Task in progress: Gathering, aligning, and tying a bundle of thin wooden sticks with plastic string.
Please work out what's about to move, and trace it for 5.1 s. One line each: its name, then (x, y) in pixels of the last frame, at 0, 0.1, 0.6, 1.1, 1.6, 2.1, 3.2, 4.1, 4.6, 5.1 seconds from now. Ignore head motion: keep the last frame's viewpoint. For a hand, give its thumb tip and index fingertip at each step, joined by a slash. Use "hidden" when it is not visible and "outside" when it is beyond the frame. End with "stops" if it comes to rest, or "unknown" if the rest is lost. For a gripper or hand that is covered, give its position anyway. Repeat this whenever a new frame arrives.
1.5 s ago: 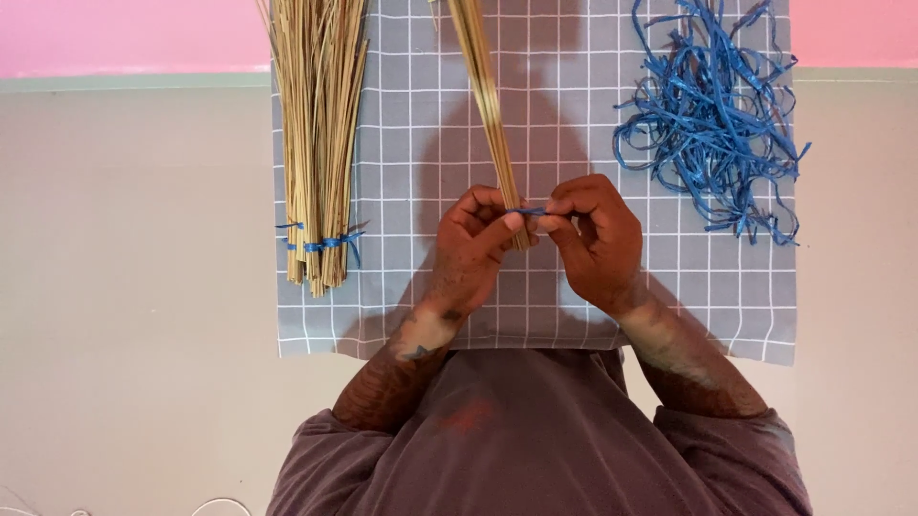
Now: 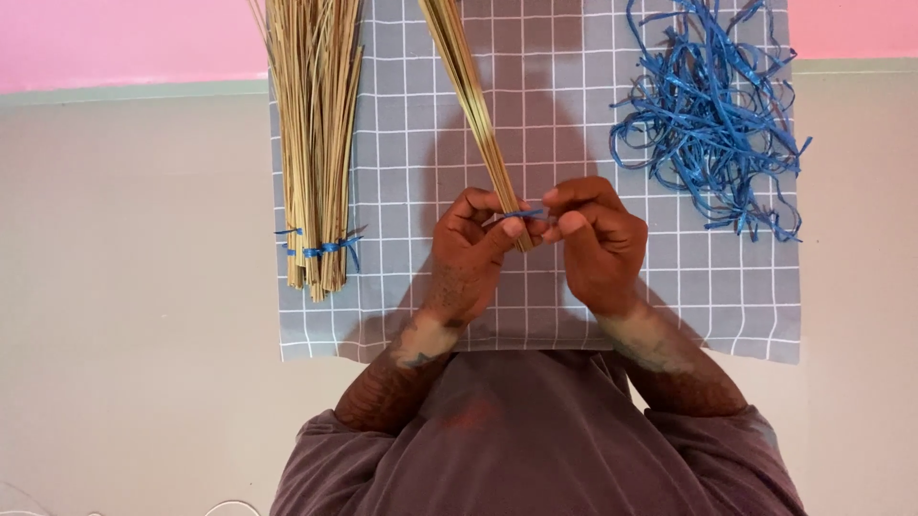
bundle of thin wooden sticks: (475, 112) (473, 112) (498, 113) (503, 113) (541, 113) (552, 117) (560, 118) (552, 125) (525, 125) (538, 129)
blue plastic string tie: (521, 214) (522, 213) (531, 214) (528, 210) (536, 215) (542, 221) (541, 224) (523, 222) (514, 223) (506, 216)
left hand: (516, 218)/(508, 206) (517, 219)/(509, 206) (526, 221)/(518, 206) (528, 218)/(516, 203) (546, 223)/(528, 204) (555, 229)/(537, 208) (550, 229)/(533, 206) (527, 234)/(512, 208) (521, 232)/(505, 220) (499, 220)/(499, 221)
right hand: (571, 211)/(549, 236) (574, 214)/(547, 226) (576, 215)/(593, 190) (564, 226)/(569, 224) (546, 228)/(545, 232) (568, 208)/(564, 204) (560, 221)/(553, 216) (541, 222)/(546, 235) (519, 223)/(520, 232) (511, 212)/(511, 219)

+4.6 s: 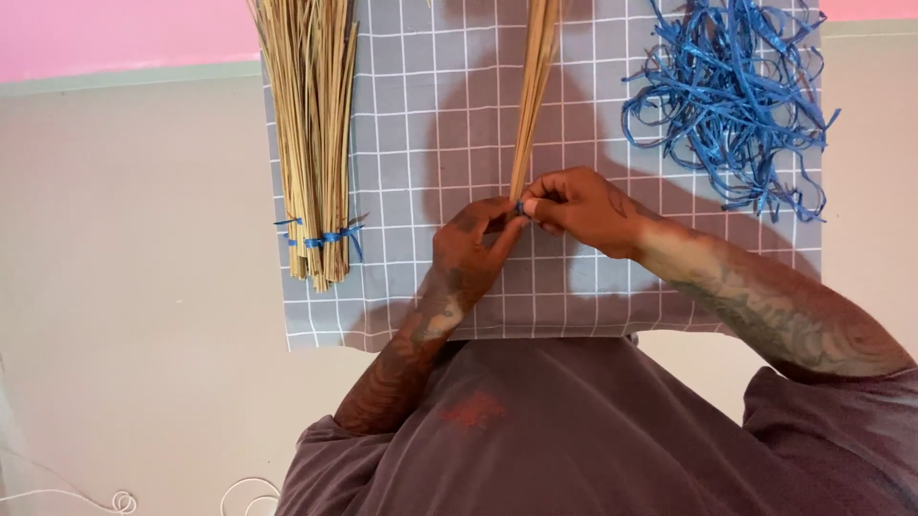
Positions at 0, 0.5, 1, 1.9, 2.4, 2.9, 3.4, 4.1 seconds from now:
bundle of thin wooden sticks: (529, 103) (543, 107) (541, 112) (555, 111) (563, 111) (570, 113) (475, 137) (313, 116)
blue plastic string tie: (519, 208) (510, 201) (508, 205) (508, 210) (521, 212) (521, 223) (469, 279) hidden
left hand: (526, 217)/(509, 205) (503, 205)/(503, 206) (488, 198)/(489, 204) (499, 196)/(504, 195) (518, 202)/(515, 207) (511, 210)/(512, 216) (476, 289)/(475, 235) (336, 227)/(305, 186)
right hand: (524, 208)/(525, 217) (515, 196)/(516, 204) (523, 201)/(528, 209) (515, 216)/(525, 218) (529, 212)/(524, 211) (528, 224)/(528, 221) (503, 267)/(501, 265) (533, 241)/(531, 237)

